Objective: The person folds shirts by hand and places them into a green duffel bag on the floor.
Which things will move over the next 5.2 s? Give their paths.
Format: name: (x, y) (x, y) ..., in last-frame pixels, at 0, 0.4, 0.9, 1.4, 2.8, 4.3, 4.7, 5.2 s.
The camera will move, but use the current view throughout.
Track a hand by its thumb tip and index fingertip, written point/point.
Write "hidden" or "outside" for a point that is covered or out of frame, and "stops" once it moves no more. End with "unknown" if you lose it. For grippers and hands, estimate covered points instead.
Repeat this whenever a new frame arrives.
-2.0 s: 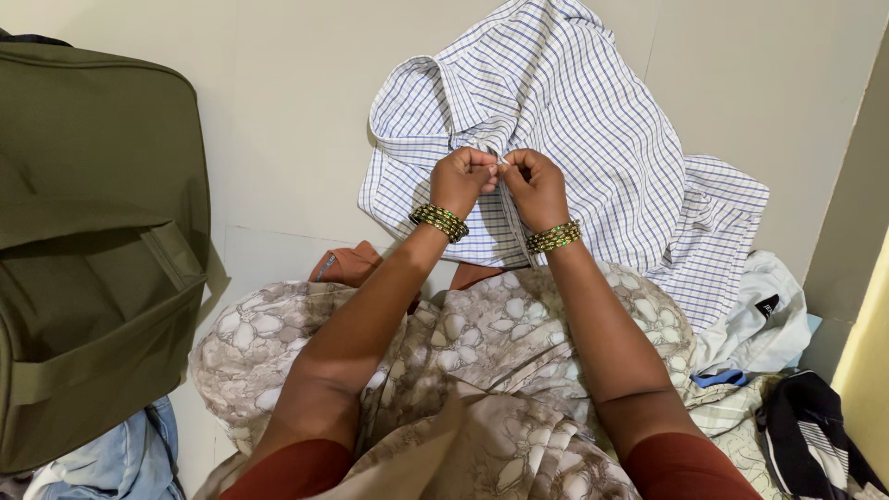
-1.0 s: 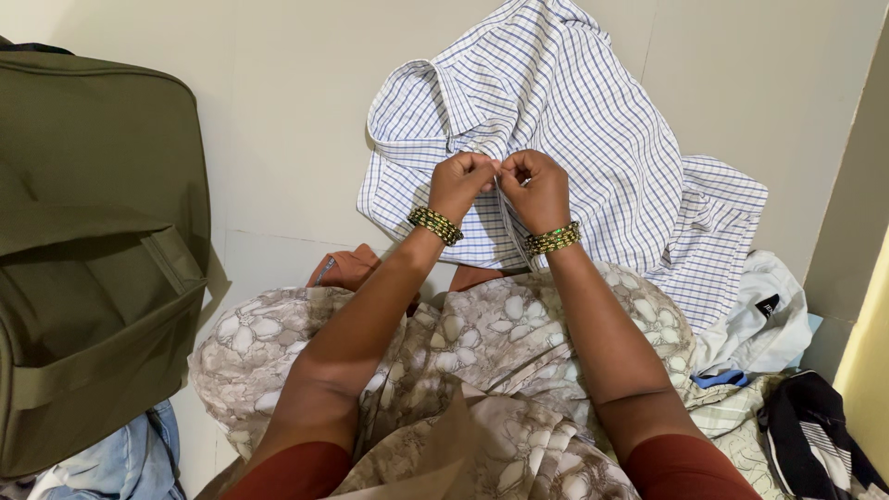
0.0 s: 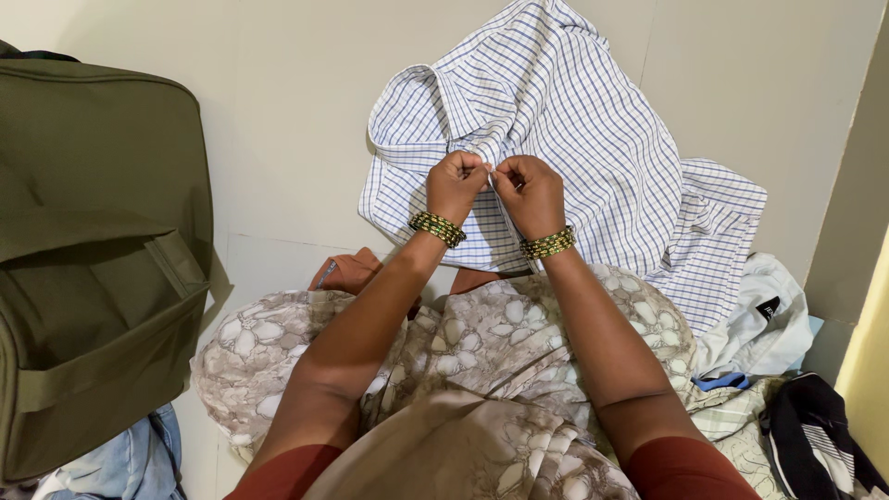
white shirt with blue checks: (556, 151) (556, 150) (558, 152) (556, 153) (553, 160) (523, 145) (518, 171) (520, 147)
left hand: (488, 165)/(484, 168) (486, 165)/(482, 167) (481, 166)/(476, 163) (483, 171)/(478, 162) (471, 174)/(455, 182) (367, 177)/(345, 156) (435, 215)/(423, 203) (412, 189)/(395, 143)
right hand: (496, 173)/(504, 172) (495, 174)/(501, 171) (489, 177)/(492, 176) (490, 174)/(494, 177) (497, 215)/(491, 196) (662, 227)/(676, 199) (587, 194)/(598, 167) (517, 221)/(514, 189)

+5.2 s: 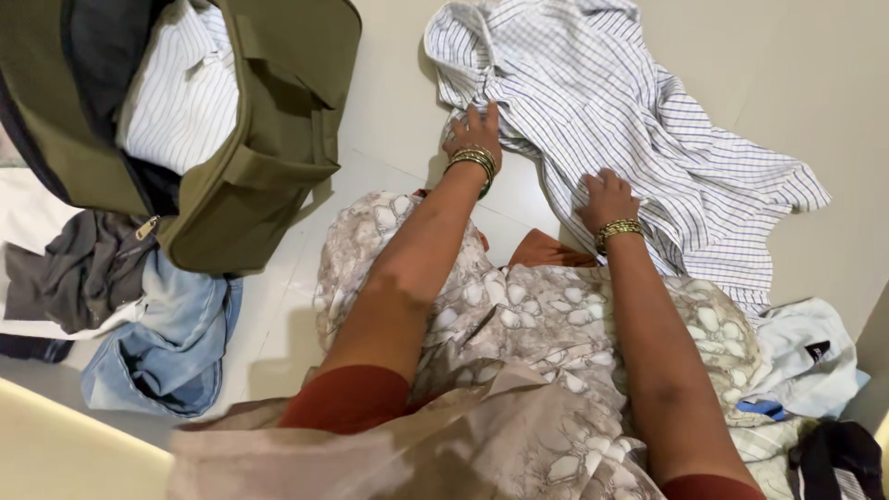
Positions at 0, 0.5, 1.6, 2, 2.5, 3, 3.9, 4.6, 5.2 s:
white shirt with blue checks: (604, 132) (606, 122) (602, 128) (601, 127) (602, 125) (603, 121) (592, 111) (602, 120) (599, 117)
left hand: (493, 146)/(490, 101) (542, 166)/(529, 168) (540, 172)/(547, 161) (523, 157)/(524, 150) (569, 113)/(560, 131) (563, 106)/(554, 119) (596, 151)/(590, 144) (589, 151)/(585, 155) (586, 148)/(584, 152)
right hand: (579, 206)/(585, 175) (591, 181)/(588, 179) (596, 169)/(595, 162) (618, 157)/(615, 152) (593, 167)/(600, 161) (582, 161)/(581, 159) (602, 158)/(623, 131) (607, 151)/(606, 148) (600, 148)/(608, 147)

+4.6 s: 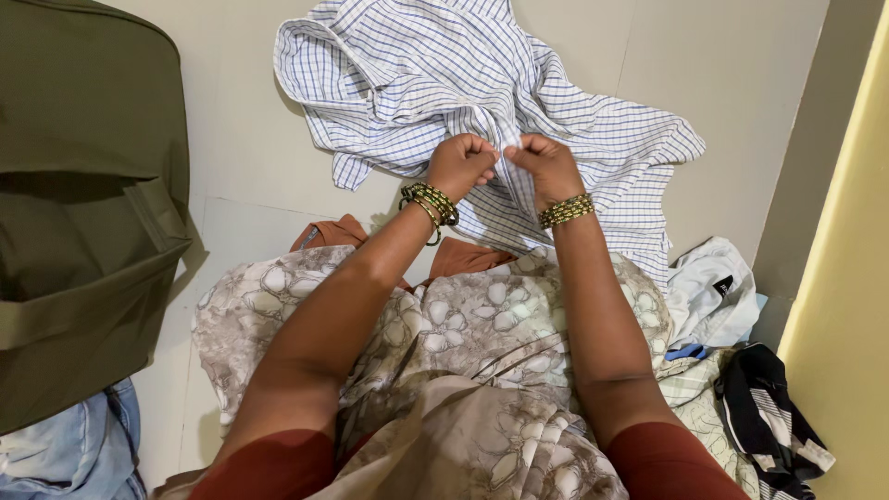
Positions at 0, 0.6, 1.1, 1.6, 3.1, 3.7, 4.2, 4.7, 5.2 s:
left hand: (495, 153)/(491, 157) (490, 149)/(490, 154) (496, 145)/(496, 146) (493, 144)/(494, 144) (485, 144)/(476, 146) (484, 145)/(473, 143) (491, 154)/(480, 143) (480, 142)/(471, 122) (444, 107)/(433, 76)
right hand: (512, 150)/(511, 146) (503, 153)/(510, 151) (505, 151)/(508, 151) (514, 147)/(506, 149) (493, 155)/(498, 152) (497, 148)/(500, 145) (507, 148)/(505, 147) (525, 134)/(525, 131) (529, 157)/(527, 119)

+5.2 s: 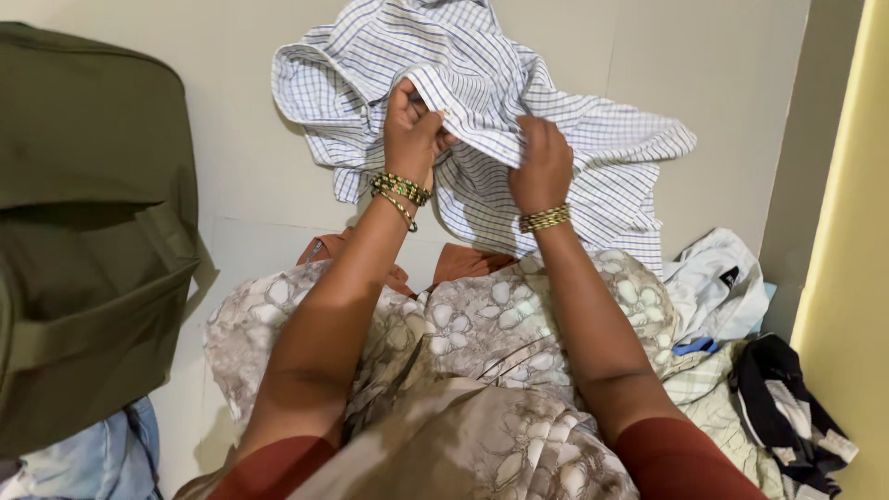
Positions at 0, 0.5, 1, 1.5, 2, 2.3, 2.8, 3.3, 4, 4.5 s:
white shirt with blue checks: (483, 122) (468, 128) (467, 138) (472, 138) (467, 128) (472, 119) stops
left hand: (439, 113)/(427, 84) (441, 115)/(442, 105) (485, 183)/(480, 173) (488, 198)/(486, 193) (485, 199)/(484, 201) (483, 144)/(480, 141) (478, 169)/(478, 167) (479, 160)/(479, 154) stops
right hand: (524, 157)/(520, 121) (496, 163)/(486, 155) (500, 171)/(475, 179) (504, 175)/(503, 160) (513, 187)/(518, 185) (582, 127)/(587, 126) (505, 154)/(508, 167) (498, 164)/(503, 173) (492, 167)/(495, 166) (500, 161)/(503, 162)

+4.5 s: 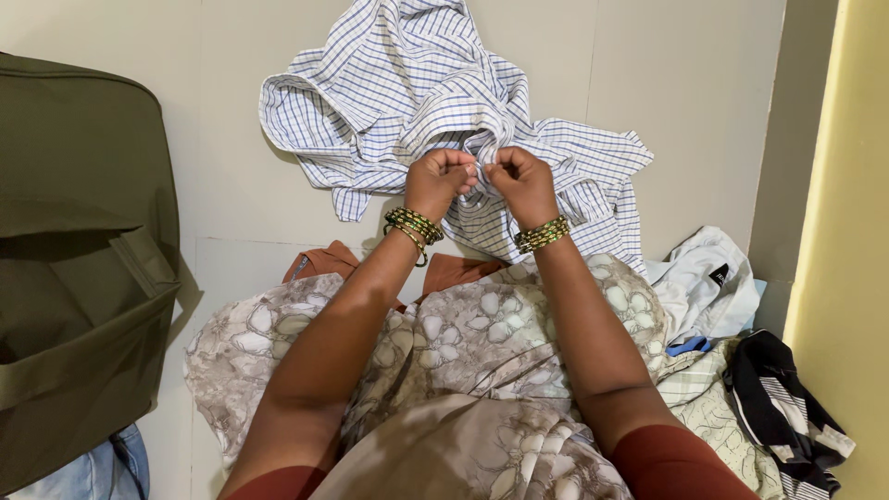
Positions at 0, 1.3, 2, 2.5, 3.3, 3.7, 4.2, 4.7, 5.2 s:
left hand: (469, 167)/(471, 162) (471, 162)/(470, 157) (480, 167)/(471, 169) (473, 163)/(464, 170) (468, 164)/(462, 158) (473, 171)/(467, 162) (447, 145)/(440, 130) (461, 149)/(459, 133) (470, 167)/(473, 161)
right hand: (488, 168)/(491, 168) (493, 164)/(485, 168) (482, 171)/(491, 170) (479, 172)/(488, 170) (478, 169)/(474, 174) (489, 170)/(490, 168) (496, 160)/(500, 152) (492, 158)/(482, 161) (503, 149)/(491, 152)

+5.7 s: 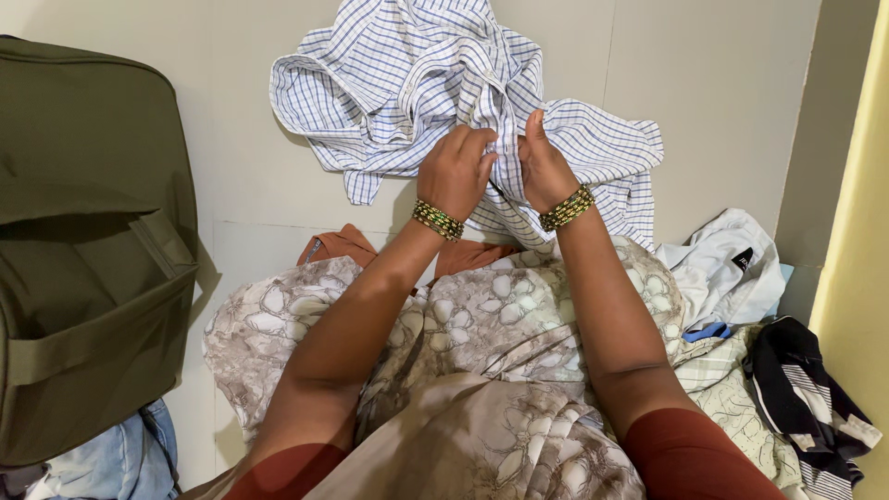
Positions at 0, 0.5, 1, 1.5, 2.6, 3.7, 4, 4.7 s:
left hand: (495, 155)/(489, 140) (481, 149)/(475, 137) (477, 150)/(471, 148) (477, 145)/(475, 139) (479, 141)/(482, 137) (478, 143)/(480, 139) (481, 143)/(479, 143) (476, 139)/(471, 143)
right hand: (544, 117)/(492, 140) (502, 145)/(485, 144) (529, 124)/(500, 139) (523, 130)/(523, 135) (493, 145)/(501, 145) (491, 145)/(491, 147) stops

